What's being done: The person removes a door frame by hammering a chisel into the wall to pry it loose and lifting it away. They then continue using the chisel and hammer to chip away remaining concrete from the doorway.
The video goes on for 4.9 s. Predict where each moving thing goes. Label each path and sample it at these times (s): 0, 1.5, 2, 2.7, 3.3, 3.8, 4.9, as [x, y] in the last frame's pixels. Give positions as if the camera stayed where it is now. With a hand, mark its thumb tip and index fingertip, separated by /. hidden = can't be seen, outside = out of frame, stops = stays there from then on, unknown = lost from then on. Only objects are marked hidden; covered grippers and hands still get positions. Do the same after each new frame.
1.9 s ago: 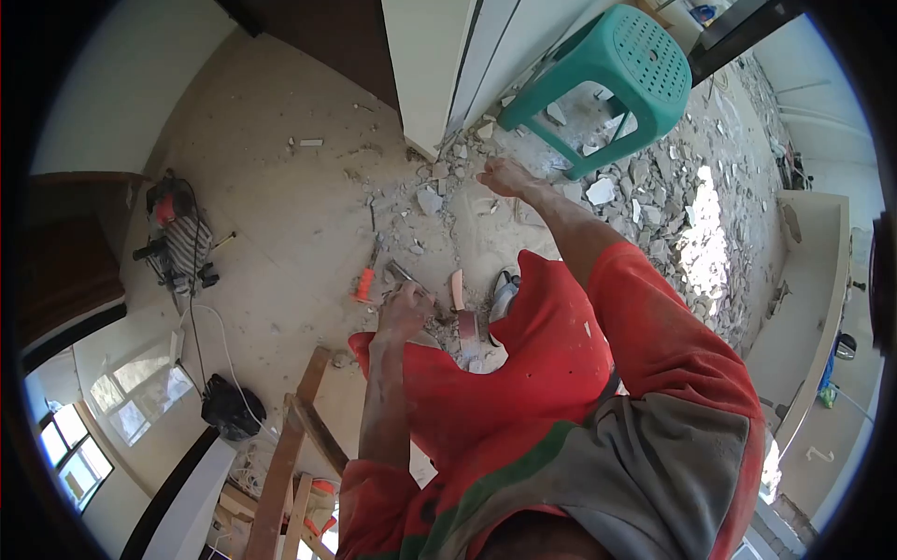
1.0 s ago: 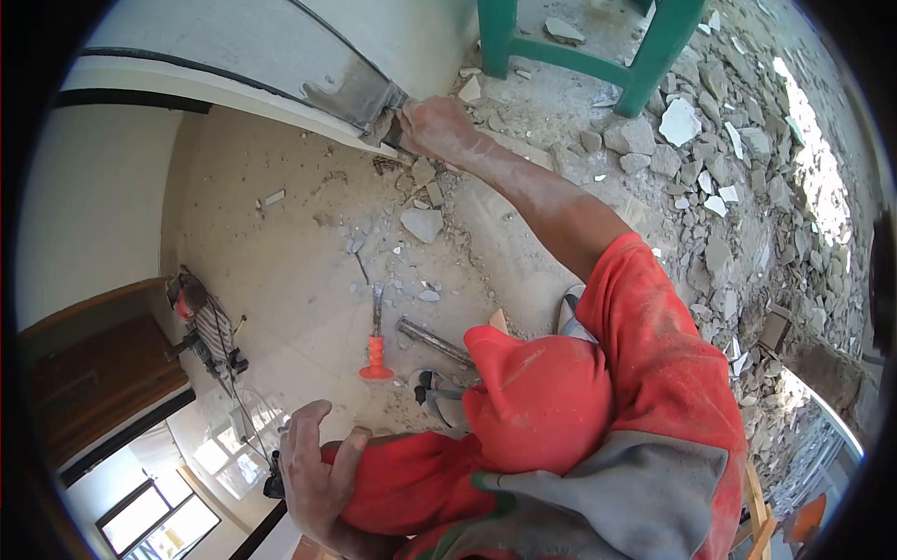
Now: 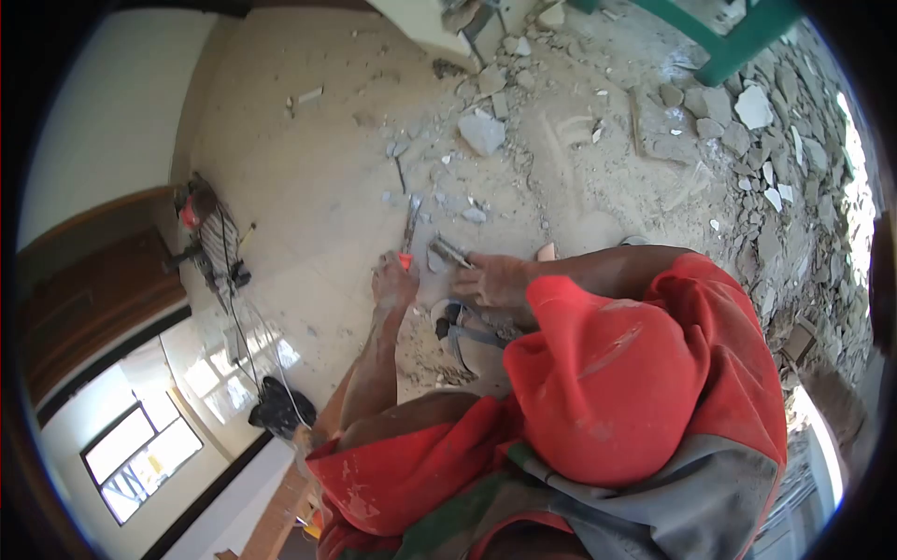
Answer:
chisel with orange grip and guard: [406, 252] [605, 31] [589, 7] [589, 3] [591, 19] [587, 12] [581, 12]
rusty metal hammer: [467, 265] [678, 175] [800, 188] [726, 136] [632, 107] [641, 101] [807, 168]
left hand: [416, 263]/[399, 258] [595, 9]/[605, 18] outside outside outside outside outside
right hand: [485, 294]/[472, 293] [669, 200]/[664, 203] [786, 180]/[771, 172] [724, 148]/[702, 135] [643, 150]/[638, 153] [648, 144]/[639, 154] [773, 176]/[764, 171]

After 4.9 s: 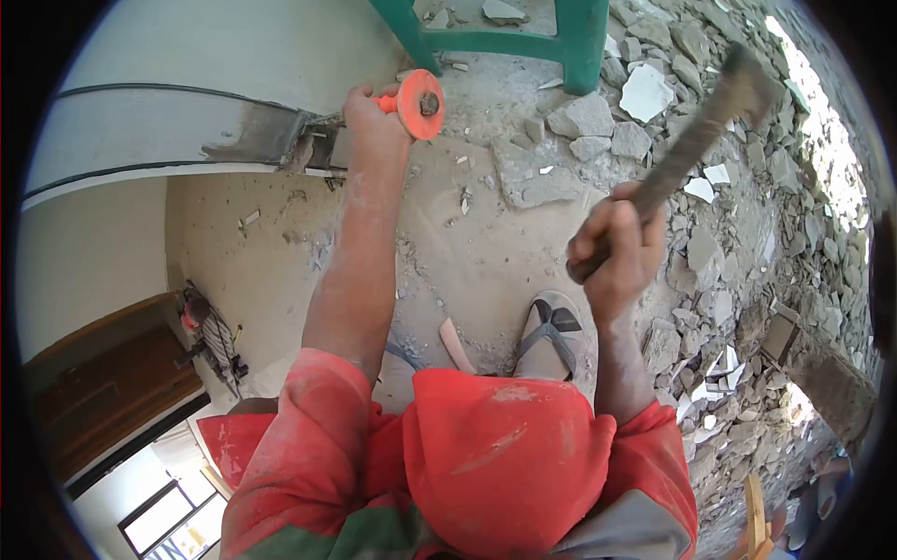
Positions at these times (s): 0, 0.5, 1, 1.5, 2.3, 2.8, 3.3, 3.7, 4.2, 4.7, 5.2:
chisel with orange grip and guard: [388, 104] [393, 117] [374, 103] [365, 107] [376, 104] [371, 104] [371, 99] stops
rusty metal hammer: [684, 154] [608, 180] [539, 159] [522, 148] [447, 159] [446, 155] [444, 151] [780, 234] [790, 218] [773, 193] [614, 155]
left hand: [366, 85]/[381, 90] [367, 94]/[379, 104] [354, 89]/[375, 82] [355, 89]/[372, 83] [350, 90]/[362, 94] [354, 89]/[366, 93] [350, 82]/[366, 80] [353, 79]/[365, 79] [354, 77]/[367, 77] [358, 82]/[372, 80] [356, 81]/[377, 76]
right hand: [600, 205]/[595, 200] [577, 247]/[580, 244] [513, 236]/[519, 233] [501, 248]/[515, 235] [464, 228]/[474, 220] [470, 225]/[478, 223] [473, 223]/[482, 220] [684, 175]/[679, 168] [681, 172]/[684, 163] [682, 193]/[662, 190] [568, 230]/[571, 225]

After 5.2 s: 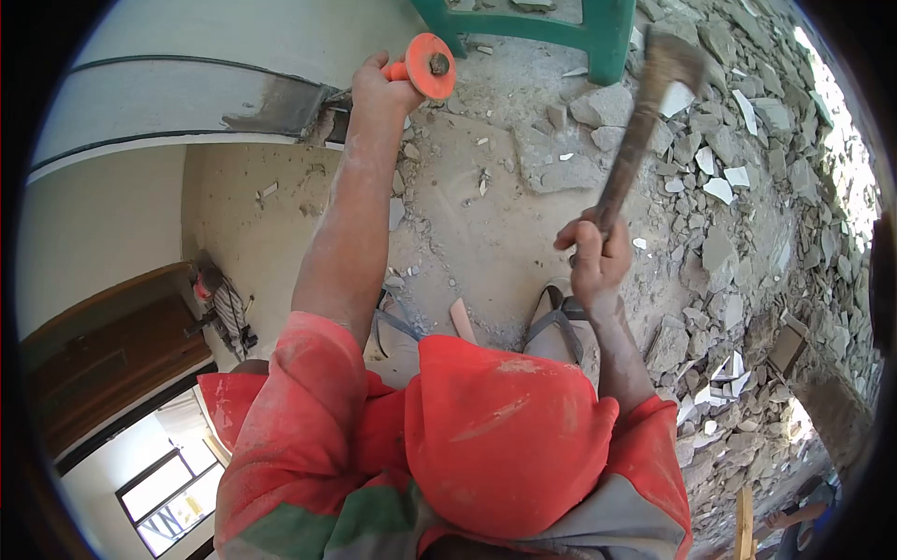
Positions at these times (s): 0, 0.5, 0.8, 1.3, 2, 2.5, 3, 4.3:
chisel with orange grip and guard: [397, 73] [395, 69] [401, 72] [400, 77] [375, 130] [495, 151] [410, 129] [381, 108]
rusty metal hammer: [634, 144] [481, 146] [788, 206] [750, 183] [729, 200] [641, 166] [620, 175] [581, 170]
left hand: [379, 58]/[401, 54] [380, 51]/[404, 46] [381, 55]/[400, 53] [382, 60]/[402, 58] [377, 99]/[382, 107] [484, 106]/[485, 117] [395, 98]/[398, 103] [379, 86]/[384, 91]
right hand: [584, 215]/[587, 212] [480, 217]/[492, 205] [698, 158]/[701, 148] [651, 180]/[656, 171] [662, 187]/[668, 189] [592, 206]/[600, 196] [591, 224]/[584, 216] [513, 233]/[526, 226]

